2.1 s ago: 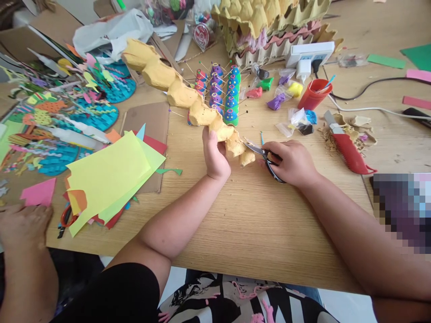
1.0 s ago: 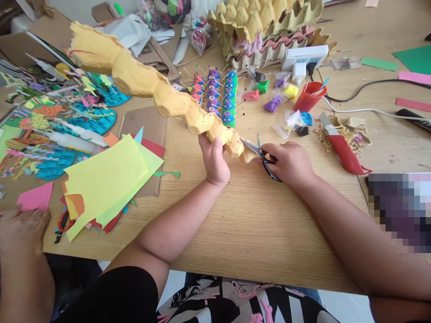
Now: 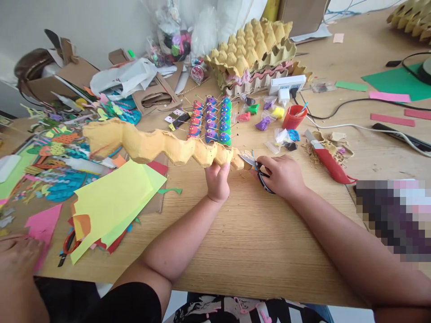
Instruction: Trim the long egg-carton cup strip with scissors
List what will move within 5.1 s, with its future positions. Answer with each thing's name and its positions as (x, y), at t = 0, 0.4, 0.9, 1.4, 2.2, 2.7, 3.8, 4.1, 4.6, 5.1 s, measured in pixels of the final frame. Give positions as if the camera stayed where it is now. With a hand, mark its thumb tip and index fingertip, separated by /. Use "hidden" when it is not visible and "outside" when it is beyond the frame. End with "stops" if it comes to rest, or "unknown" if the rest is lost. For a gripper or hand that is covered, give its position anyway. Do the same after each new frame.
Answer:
long yellow egg-carton strip: (167, 146) (170, 146) (170, 140) (167, 140) (188, 116) (198, 117) (207, 116) (207, 116) (208, 119) (212, 120)
left hand: (226, 163)/(217, 143) (225, 163)/(215, 144) (225, 161)/(214, 143) (227, 167)/(215, 143) (222, 161)/(221, 144) (219, 159)/(221, 144) (220, 153)/(225, 142) stops
right hand: (253, 168)/(257, 165) (253, 168)/(257, 167) (252, 167)/(258, 164) (248, 172)/(257, 163) (247, 179)/(255, 170) (247, 181)/(256, 173) stops

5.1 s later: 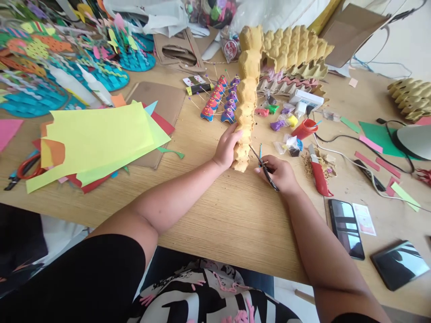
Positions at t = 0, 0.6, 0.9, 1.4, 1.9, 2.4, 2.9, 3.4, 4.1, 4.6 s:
long yellow egg-carton strip: (248, 97) (270, 110) (275, 130) (275, 146) (271, 153) (273, 159) (271, 157) (270, 157) stops
black-handled scissors: (263, 166) (273, 175) (279, 180) (276, 181) (274, 182) (274, 185) (274, 183) stops
left hand: (243, 131)/(249, 124) (247, 132)/(253, 139) (252, 141)/(256, 150) (258, 152)/(257, 159) (259, 157)/(263, 160) (261, 163)/(270, 164) (260, 160)/(267, 165) (261, 160)/(266, 163) (259, 158)/(265, 162) (259, 157)/(266, 160)
right hand: (252, 171)/(259, 166) (263, 184)/(265, 181) (271, 190)/(271, 187) (267, 190)/(271, 189) (264, 190)/(271, 191) (263, 193)/(271, 193) (264, 191)/(271, 192) stops

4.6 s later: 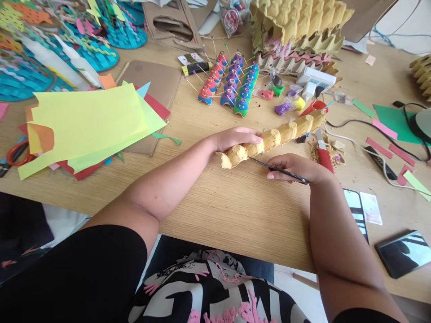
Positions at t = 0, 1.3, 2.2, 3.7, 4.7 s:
long yellow egg-carton strip: (273, 138) (261, 75) (265, 63) (250, 78) (261, 93)
black-handled scissors: (275, 169) (277, 150) (271, 150) (272, 149) (269, 145)
left hand: (261, 142)/(269, 146) (256, 116)/(257, 102) (268, 132)/(257, 107) (248, 115)/(251, 103) (247, 116)/(258, 102)
right hand: (264, 177)/(275, 178) (262, 145)/(270, 150) (258, 144)/(265, 153) (261, 149)/(267, 145) (266, 146)/(269, 134)

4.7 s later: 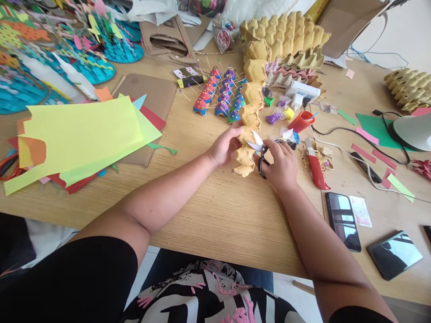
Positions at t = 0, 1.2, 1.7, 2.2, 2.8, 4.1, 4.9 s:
long yellow egg-carton strip: (252, 106) (252, 103) (250, 104) (249, 107) (249, 102) (246, 84) (261, 91)
black-handled scissors: (262, 153) (266, 152) (270, 151) (265, 154) (263, 156) (262, 154) (258, 162)
left hand: (239, 126)/(250, 113) (243, 129)/(250, 117) (241, 128)/(249, 116) (239, 122)/(249, 116) (237, 125)/(249, 116) (249, 133)/(240, 108) (252, 138)/(250, 109)
right hand: (258, 154)/(261, 143) (259, 150)/(267, 151) (259, 150)/(269, 148) (258, 153)/(262, 148) (258, 154)/(262, 150) (260, 154)/(263, 152) (258, 160)/(255, 157)

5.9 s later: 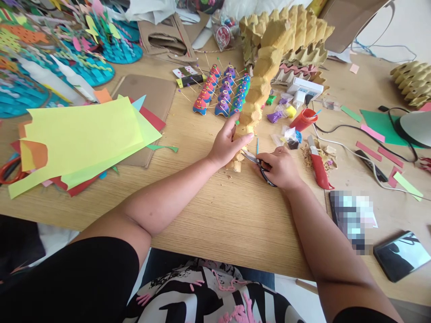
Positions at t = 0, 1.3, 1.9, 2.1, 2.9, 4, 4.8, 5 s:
long yellow egg-carton strip: (259, 92) (252, 89) (250, 89) (251, 89) (249, 92) (242, 89) (248, 89) (244, 90)
black-handled scissors: (259, 164) (262, 160) (262, 160) (261, 160) (261, 161) (263, 154) (264, 153) (260, 154)
left hand: (252, 135)/(250, 112) (248, 130)/(244, 109) (246, 129)/(243, 110) (247, 130)/(244, 111) (242, 129)/(243, 108) (240, 124)/(239, 110) (246, 128)/(242, 109) (242, 125)/(240, 110)
right hand: (255, 164)/(254, 160) (258, 159)/(260, 160) (258, 160)/(258, 158) (257, 161)/(258, 160) (256, 161)/(257, 160) (267, 156)/(264, 150) (265, 155)/(266, 152) (263, 157)/(263, 154)

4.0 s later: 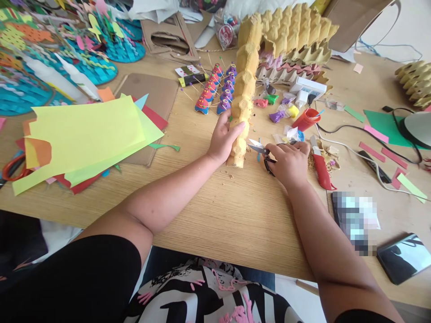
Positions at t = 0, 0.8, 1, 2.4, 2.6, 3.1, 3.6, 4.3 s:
long yellow egg-carton strip: (245, 88) (251, 88) (247, 89) (252, 84) (255, 82) (257, 82) (259, 80) (255, 86)
left hand: (243, 123)/(241, 110) (248, 127)/(244, 109) (244, 124)/(242, 109) (249, 129)/(244, 108) (252, 134)/(247, 107) (259, 141)/(252, 118) (262, 145)/(251, 118) (258, 141)/(248, 120)
right hand: (269, 156)/(266, 150) (267, 155)/(267, 152) (265, 157)/(264, 154) (260, 153)/(266, 156) (254, 157)/(262, 163) (257, 151)/(261, 161) (253, 152)/(265, 166) (248, 146)/(261, 162)

